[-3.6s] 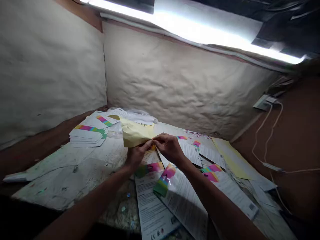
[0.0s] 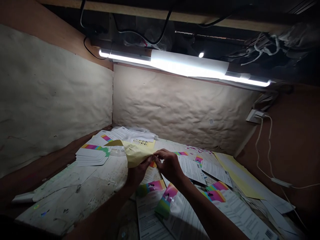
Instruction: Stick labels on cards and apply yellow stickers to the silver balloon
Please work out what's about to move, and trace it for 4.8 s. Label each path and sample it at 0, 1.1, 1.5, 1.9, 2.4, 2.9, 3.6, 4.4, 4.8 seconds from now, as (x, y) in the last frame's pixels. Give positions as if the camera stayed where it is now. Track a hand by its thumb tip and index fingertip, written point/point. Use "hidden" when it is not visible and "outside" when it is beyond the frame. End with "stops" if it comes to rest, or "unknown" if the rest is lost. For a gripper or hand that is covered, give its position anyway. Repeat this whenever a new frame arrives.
glossy yellow sticker backing sheet: (136, 153) (136, 150) (136, 150) (136, 151) (136, 150) (135, 147) hidden (126, 144) (137, 145)
white printed card pack with rainbow flap: (191, 169) (191, 169) (191, 169) (191, 169) (178, 167) (188, 170) (181, 155) (172, 153) (164, 147)
right hand: (155, 157)/(152, 156) (182, 152)/(181, 154) (179, 160)/(177, 160) (177, 161)/(175, 163) (177, 170)/(173, 163) (182, 166)/(170, 163) (195, 147)/(195, 147) (182, 150)/(183, 152) (166, 155)/(166, 141)

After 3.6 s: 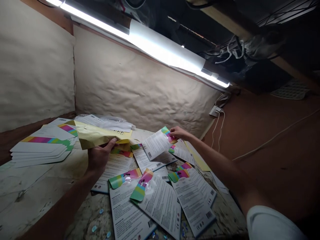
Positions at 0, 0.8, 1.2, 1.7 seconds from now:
glossy yellow sticker backing sheet: hidden (95, 135) (110, 136) (107, 145)
white printed card pack with rainbow flap: (158, 143) (149, 142) (141, 137) hidden
right hand: (170, 136)/(170, 136) (159, 139)/(159, 141) (143, 144)/(144, 131) (134, 143)/(128, 142)

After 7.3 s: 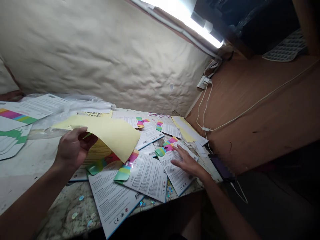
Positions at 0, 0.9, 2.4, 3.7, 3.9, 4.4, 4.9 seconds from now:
glossy yellow sticker backing sheet: (105, 131) (111, 128) (90, 121) (84, 119) (86, 121) (92, 120) (90, 115)
white printed card pack with rainbow flap: (176, 168) (153, 167) stops
left hand: (89, 129)/(84, 129) (90, 128)/(94, 127) (103, 133)/(104, 130) (100, 132)/(103, 132) (101, 132)/(104, 131) (96, 127)/(97, 125) (99, 126)/(96, 125)
right hand: (172, 160)/(173, 147) (127, 120)/(131, 111) (107, 130)/(105, 131) (106, 131)/(103, 131) (105, 128)/(103, 129) (140, 125)/(139, 127) (159, 145)/(156, 144)

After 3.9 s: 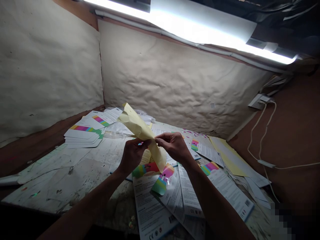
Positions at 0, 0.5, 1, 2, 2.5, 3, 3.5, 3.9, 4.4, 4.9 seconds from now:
glossy yellow sticker backing sheet: (142, 131) (146, 131) (144, 127) (144, 126) (157, 155) (157, 173) (153, 159) (159, 168) (152, 179) (152, 183)
left hand: (151, 142)/(152, 141) (148, 137)/(147, 135) (150, 137)/(146, 135) (149, 137)/(146, 135) (149, 141)/(146, 138) (152, 143)/(153, 142) (152, 147)/(153, 146) (155, 148)/(156, 141) (151, 140)/(154, 139) (152, 143)/(153, 143)
right hand: (156, 140)/(153, 140) (183, 142)/(180, 143) (197, 167)/(193, 165) (192, 181)/(190, 174) (178, 157)/(176, 154) (154, 142)/(151, 142) (158, 144)/(153, 142) (158, 144)/(156, 143) (157, 143)/(153, 142) (155, 143)/(151, 144)

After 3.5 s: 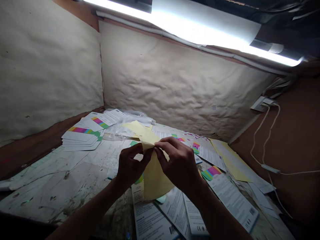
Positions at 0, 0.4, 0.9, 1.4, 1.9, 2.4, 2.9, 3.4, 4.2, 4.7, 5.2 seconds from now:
glossy yellow sticker backing sheet: (153, 165) (159, 174) (152, 186) (152, 189) (156, 185) (157, 183) (153, 176) (152, 173) (153, 173) (151, 170) (169, 181)
left hand: (152, 152)/(153, 151) (155, 153)/(157, 145) (151, 144)/(154, 143) (152, 147)/(154, 147) (152, 147)/(153, 146) (152, 148)/(155, 146) (151, 147)/(149, 142) (149, 146)/(145, 141) (151, 145)/(148, 140) (149, 144)/(147, 139) (159, 157)/(158, 150)
right hand: (158, 149)/(154, 146) (158, 148)/(156, 147) (158, 148)/(153, 147) (156, 148)/(151, 148) (154, 148)/(151, 147) (156, 144)/(156, 147) (209, 152)/(205, 154) (223, 174)/(219, 174) (217, 178)/(214, 177) (215, 181)/(215, 182) (203, 175)/(193, 163)

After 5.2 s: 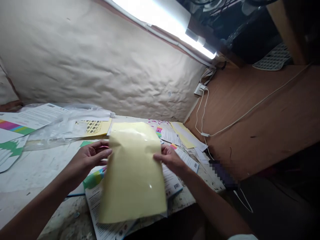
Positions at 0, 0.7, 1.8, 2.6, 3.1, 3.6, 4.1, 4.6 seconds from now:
glossy yellow sticker backing sheet: (134, 170) (194, 133) stops
white printed card pack with rainbow flap: (186, 159) (183, 164) (162, 171) (159, 169) (157, 171) (158, 166) (156, 170) (179, 148)
left hand: (112, 151)/(114, 144) (120, 151)/(119, 147) (145, 161)/(146, 163) (146, 159)/(147, 158) (140, 162)/(139, 163) (145, 151)/(145, 155) (146, 147)/(144, 151) (75, 127)/(77, 130)
right hand: (158, 154)/(152, 147) (176, 158)/(179, 145) (154, 156)/(149, 152) (157, 155)/(149, 147) (154, 157)/(147, 148) (157, 152)/(149, 143) (157, 153)/(148, 145) (184, 138)/(181, 135)

